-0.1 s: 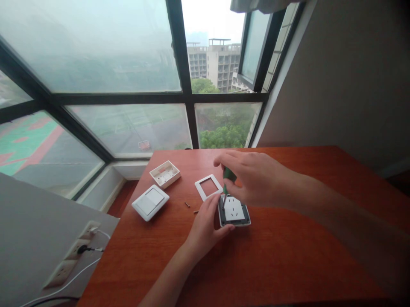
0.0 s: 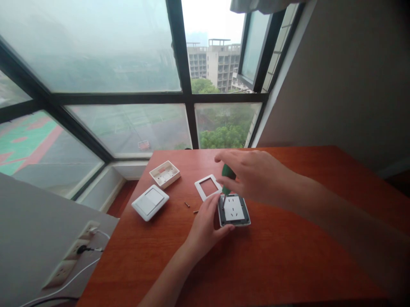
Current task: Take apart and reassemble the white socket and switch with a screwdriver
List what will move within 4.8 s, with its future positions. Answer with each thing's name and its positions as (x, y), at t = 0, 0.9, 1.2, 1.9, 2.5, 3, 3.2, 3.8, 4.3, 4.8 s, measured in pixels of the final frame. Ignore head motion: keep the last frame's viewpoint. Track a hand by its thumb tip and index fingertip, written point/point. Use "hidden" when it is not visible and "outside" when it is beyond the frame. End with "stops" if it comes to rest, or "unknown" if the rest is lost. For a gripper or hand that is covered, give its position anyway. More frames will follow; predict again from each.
right hand: (223, 176)/(220, 167) (218, 176)/(221, 169) (223, 178)/(217, 169) (219, 176)/(218, 170) (217, 179)/(214, 170) (220, 175)/(221, 161) (228, 180)/(217, 163) (224, 176)/(216, 167) (219, 179)/(213, 166) (217, 183)/(216, 173)

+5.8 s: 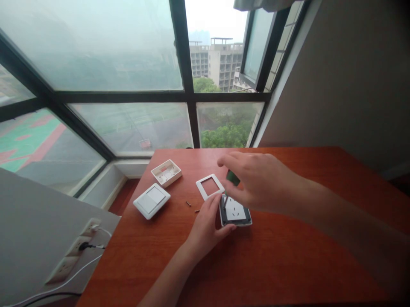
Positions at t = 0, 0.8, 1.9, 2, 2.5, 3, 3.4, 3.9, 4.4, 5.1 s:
green-handled screwdriver: (231, 182) (232, 184) (230, 186) (232, 186) (231, 185) (232, 187) (238, 188) (261, 211) stops
left hand: (232, 226)/(227, 195) (232, 227)/(225, 193) (232, 226)/(226, 195) (232, 226)/(226, 196) (233, 226)/(225, 194) (233, 226)/(226, 196) (232, 226)/(224, 194) (231, 227)/(224, 195) (227, 232)/(228, 196) (229, 221)/(228, 194)
right hand: (226, 181)/(226, 175) (226, 180)/(224, 171) (225, 183)/(224, 176) (222, 184)/(228, 177) (228, 182)/(224, 176) (223, 183)/(234, 181) (233, 179)/(245, 179) (271, 200)/(269, 209) (264, 213)/(253, 211) (259, 217)/(253, 214)

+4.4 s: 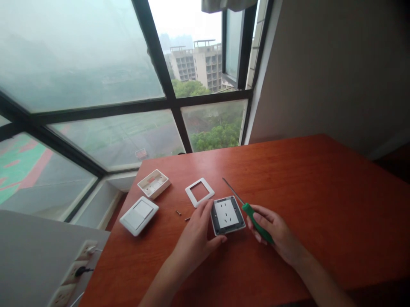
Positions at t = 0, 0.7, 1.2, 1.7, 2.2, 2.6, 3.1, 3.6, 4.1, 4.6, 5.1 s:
green-handled screwdriver: (249, 211) (250, 214) (257, 208) (259, 204) (250, 209) (249, 212) (247, 213) (248, 214) (247, 212) stops
white socket cover frame: (200, 192) (200, 192) (202, 188) (229, 211) stops
left hand: (221, 238)/(218, 200) (221, 226)/(218, 198) (202, 199)/(204, 201) (230, 229)/(235, 230) (220, 224)/(217, 203) (226, 231)/(220, 203) stops
right hand: (254, 214)/(244, 212) (249, 219)/(244, 216) (256, 212)/(252, 212) (249, 206)/(249, 209) (243, 212)/(242, 202) (243, 215)/(240, 203) stops

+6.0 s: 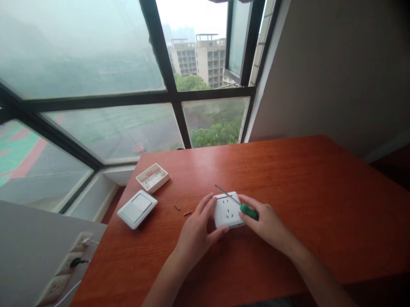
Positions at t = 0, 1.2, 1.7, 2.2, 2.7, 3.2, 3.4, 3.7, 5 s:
green-handled screwdriver: (245, 209) (245, 214) (248, 209) (279, 215) (276, 213) (249, 206) (246, 204) (246, 201) (245, 197)
white socket with back box: (229, 211) (228, 212) (231, 209) (271, 179) (277, 174) stops
white socket cover frame: (229, 210) (227, 211) (231, 208) (272, 177) (278, 173) stops
open white mounting box: (152, 178) (152, 178) (152, 178) (152, 178) (152, 178) (152, 178) (152, 175) (176, 173) (227, 205)
left hand: (223, 228)/(219, 198) (221, 232)/(219, 202) (224, 229)/(224, 201) (267, 194)/(262, 173) (249, 196)/(248, 175) (153, 201)/(143, 188) (161, 182)/(159, 184) (183, 182)/(183, 185) (149, 213)/(143, 194)
right hand: (241, 211)/(236, 197) (241, 216)/(237, 200) (247, 211)/(243, 200) (271, 216)/(268, 212) (269, 216)/(266, 213) (245, 210)/(243, 210) (242, 208)/(239, 208) (241, 205)/(239, 204) (241, 201)/(238, 195)

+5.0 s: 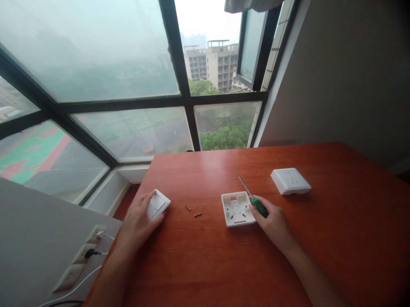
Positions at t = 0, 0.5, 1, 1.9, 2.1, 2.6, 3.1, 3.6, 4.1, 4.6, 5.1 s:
green-handled screwdriver: (256, 202) (256, 204) (261, 204) (278, 245) (281, 270) (275, 274) (272, 274) (271, 275) (273, 269) (274, 263) (276, 257)
open white mounting box: (238, 209) (239, 210) (244, 210) (240, 197) stops
dark grey switch base: (156, 206) (197, 197) (216, 200) (225, 228) (225, 228) (225, 228) (224, 226) (226, 230) (222, 227) (222, 227) (227, 227)
white switch cover frame: (156, 205) (197, 194) (216, 198) (225, 225) (225, 225) (225, 225) (224, 223) (227, 225) (204, 195) (207, 191) (206, 190)
white switch rocker: (157, 202) (198, 192) (216, 196) (226, 224) (227, 224) (227, 223) (226, 222) (228, 225) (226, 222) (226, 222) (230, 225)
white switch rocker: (151, 210) (193, 199) (212, 203) (221, 232) (221, 232) (221, 232) (220, 230) (222, 234) (217, 229) (217, 229) (223, 234)
left hand: (161, 211)/(156, 192) (196, 206)/(198, 183) (215, 211)/(219, 187) (228, 244)/(224, 209) (228, 242)/(225, 211) (226, 239)/(224, 211) (226, 238)/(222, 209) (229, 240)/(226, 210) (211, 203)/(206, 182) (214, 196)/(210, 181) (231, 242)/(230, 214)
right hand: (252, 206)/(249, 200) (254, 207)/(250, 199) (258, 207)/(254, 199) (283, 256)/(273, 238) (288, 285)/(274, 262) (285, 289)/(273, 266) (280, 292)/(271, 268) (279, 294)/(269, 269) unknown

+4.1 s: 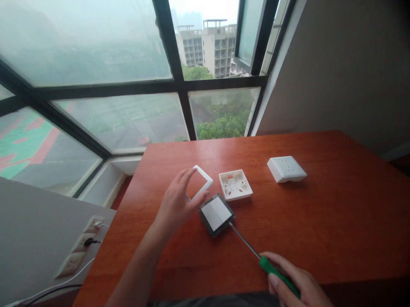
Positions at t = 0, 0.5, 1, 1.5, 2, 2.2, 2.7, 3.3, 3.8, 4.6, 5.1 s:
green-handled screwdriver: (265, 252) (267, 246) (269, 241) (267, 222) (236, 201) (251, 197) (265, 228) (266, 231) (261, 227) (254, 222) (253, 219)
dark grey switch base: (217, 215) (217, 215) (222, 215) (221, 218) (220, 218) (221, 219) (220, 221) (217, 221) (218, 220) (222, 222) (218, 220)
white switch rocker: (220, 210) (220, 210) (225, 212) (224, 216) (223, 216) (224, 217) (223, 218) (200, 180) stops
white switch rocker: (212, 217) (212, 217) (218, 221) (217, 221) (215, 221) (216, 222) (215, 224) (211, 220) (211, 218) (214, 220) (199, 179)
left hand: (206, 192)/(200, 171) (209, 185)/(205, 171) (226, 228)/(225, 202) (226, 230)/(225, 202) (225, 228)/(225, 203) (225, 230)/(226, 204) (226, 233)/(224, 205) (204, 188)/(201, 172) (215, 225)/(215, 195) (219, 234)/(215, 204) (207, 184)/(200, 170)

